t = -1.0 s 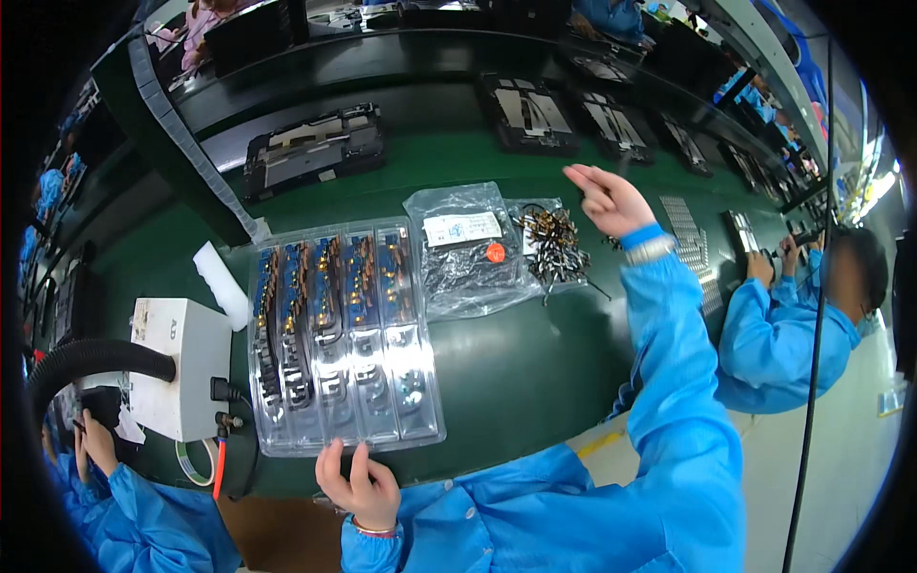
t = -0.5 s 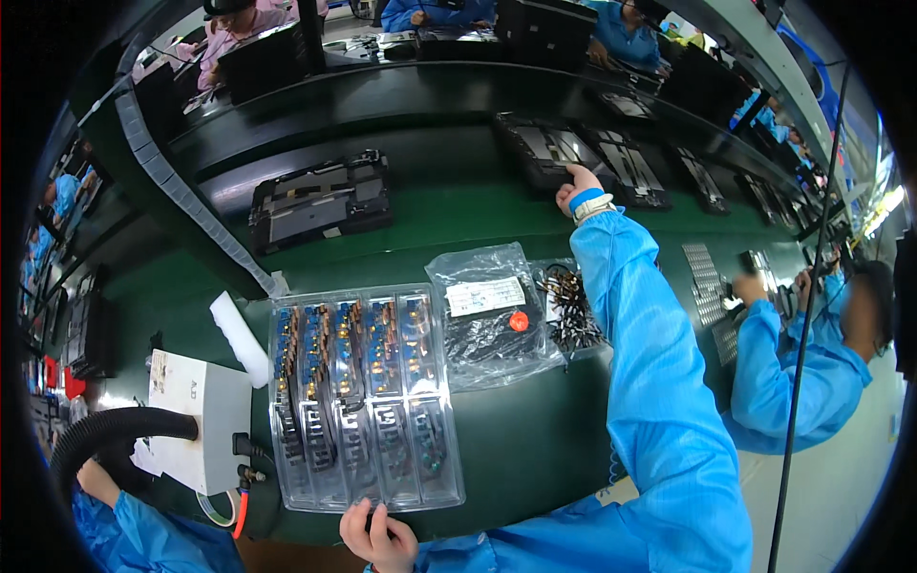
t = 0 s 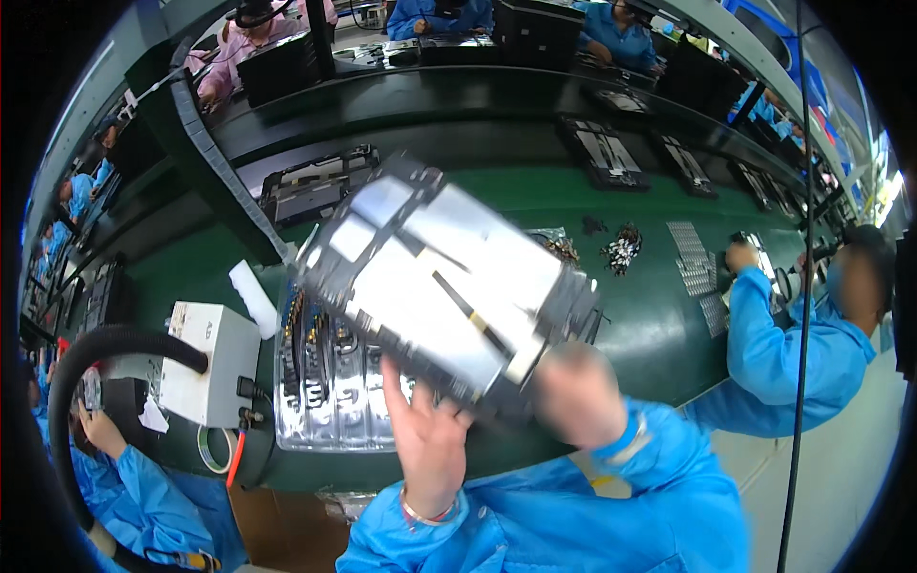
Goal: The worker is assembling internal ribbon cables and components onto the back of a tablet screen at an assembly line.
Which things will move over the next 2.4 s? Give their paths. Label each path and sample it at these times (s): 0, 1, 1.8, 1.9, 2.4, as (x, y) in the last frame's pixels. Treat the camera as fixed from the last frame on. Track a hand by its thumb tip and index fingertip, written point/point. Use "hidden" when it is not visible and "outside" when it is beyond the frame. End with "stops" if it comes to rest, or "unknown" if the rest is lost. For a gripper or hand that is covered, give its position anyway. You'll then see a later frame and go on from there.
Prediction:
tablet screen assembly with black frame and silver back: (447, 284) (538, 424) (532, 405) stops
black tweezers: hidden hidden (656, 435) (658, 419) (519, 304)
left hand: (443, 413)/(381, 363) (483, 501)/(461, 464) (482, 483)/(457, 439) (482, 459)/(458, 406) (507, 386)/(481, 342)
right hand: (543, 361)/(534, 347) (586, 461)/(574, 470) (667, 424)/(661, 396) (651, 407)/(634, 390) (502, 317)/(495, 301)

